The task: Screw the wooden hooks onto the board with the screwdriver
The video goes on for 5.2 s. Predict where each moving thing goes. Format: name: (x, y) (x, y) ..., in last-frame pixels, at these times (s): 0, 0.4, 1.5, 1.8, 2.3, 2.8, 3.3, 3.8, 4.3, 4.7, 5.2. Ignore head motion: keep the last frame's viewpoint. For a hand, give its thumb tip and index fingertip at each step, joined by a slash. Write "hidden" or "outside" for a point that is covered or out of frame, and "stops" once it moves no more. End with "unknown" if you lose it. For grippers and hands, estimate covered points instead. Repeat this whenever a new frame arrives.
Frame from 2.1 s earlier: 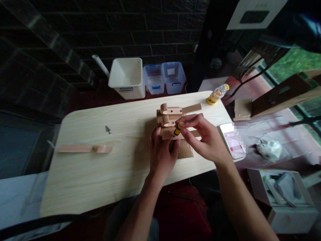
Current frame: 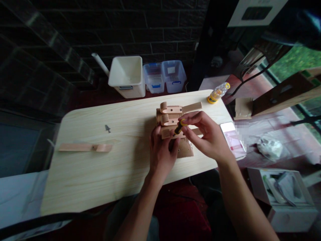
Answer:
right hand: (183, 131)/(183, 127) (184, 131)/(183, 127) (181, 134)/(180, 129) (183, 132)/(182, 128) (184, 133)/(184, 127) (183, 134)/(184, 130) (182, 136)/(183, 133) (181, 135)/(180, 132) (183, 136)/(181, 130) (181, 138)/(181, 133) (182, 136)/(181, 130)

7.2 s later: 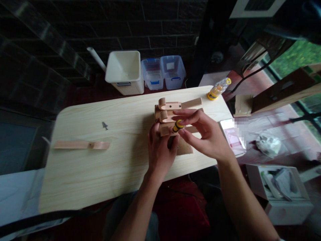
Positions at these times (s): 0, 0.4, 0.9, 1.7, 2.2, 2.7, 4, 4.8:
yellow and black screwdriver: (177, 127) (177, 126) (178, 126) (177, 125) (178, 124) (177, 124) (212, 112) (214, 132)
wooden hook: (179, 131) (178, 131) (179, 132) (179, 131) (180, 131) (179, 131) (184, 131) (186, 131)
left hand: (176, 137)/(175, 128) (176, 137)/(175, 128) (177, 137)/(175, 128) (177, 137)/(175, 127) (177, 137)/(174, 127) (176, 138)/(173, 125) (176, 138)/(175, 126) (175, 137)/(163, 127)
right hand: (179, 134)/(182, 129) (179, 134)/(181, 128) (181, 130)/(180, 125) (181, 131)/(178, 127) (180, 131)/(184, 127) (182, 129)/(178, 122) (220, 109)/(225, 102) (205, 113)/(205, 116)

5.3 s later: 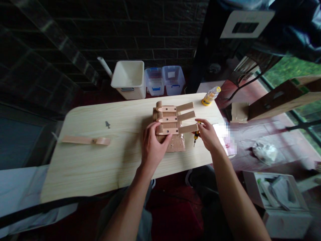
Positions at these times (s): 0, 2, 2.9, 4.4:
right hand: (195, 122)/(194, 121) (194, 149)/(195, 144) (194, 136)/(196, 133) unknown

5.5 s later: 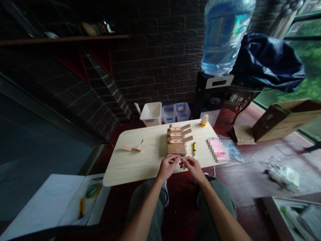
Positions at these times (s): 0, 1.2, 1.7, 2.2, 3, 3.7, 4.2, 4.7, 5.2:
small metal screw: (181, 158) (179, 159) (177, 160) (176, 162) (175, 162) (175, 161) (176, 161) (177, 161) hidden
left hand: (180, 157)/(181, 158) (178, 158)/(178, 159) (176, 160)/(175, 160) (175, 162)/(174, 162) (174, 162)/(173, 161) (174, 161)/(174, 161) (175, 161)/(175, 162) (177, 161)/(176, 162) (172, 161)/(173, 157)

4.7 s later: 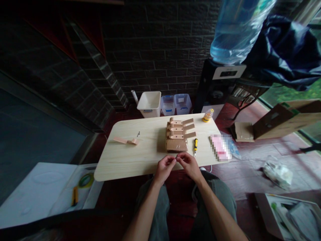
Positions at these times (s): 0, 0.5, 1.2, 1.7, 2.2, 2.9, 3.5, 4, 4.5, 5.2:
yellow and black screwdriver: (196, 145) (196, 145) (197, 145) (204, 143) (214, 133) (205, 127) (198, 128) (197, 130) (198, 129) (200, 128)
small metal screw: (176, 158) hidden hidden hidden hidden (177, 130) (172, 130) stops
left hand: (177, 159)/(175, 159) (172, 159)/(172, 154) (154, 160)/(154, 152) (155, 150)/(154, 143) (177, 126)/(176, 125) (175, 131)/(176, 130) (171, 128)/(169, 130) stops
right hand: (177, 158)/(176, 154) (183, 154)/(183, 150) (194, 141)/(197, 139) (203, 138)/(201, 137) (208, 126)/(208, 126) (203, 123)/(200, 132) (195, 127)/(194, 133) (197, 128)/(196, 135) (199, 128)/(196, 133) (201, 125)/(198, 130)

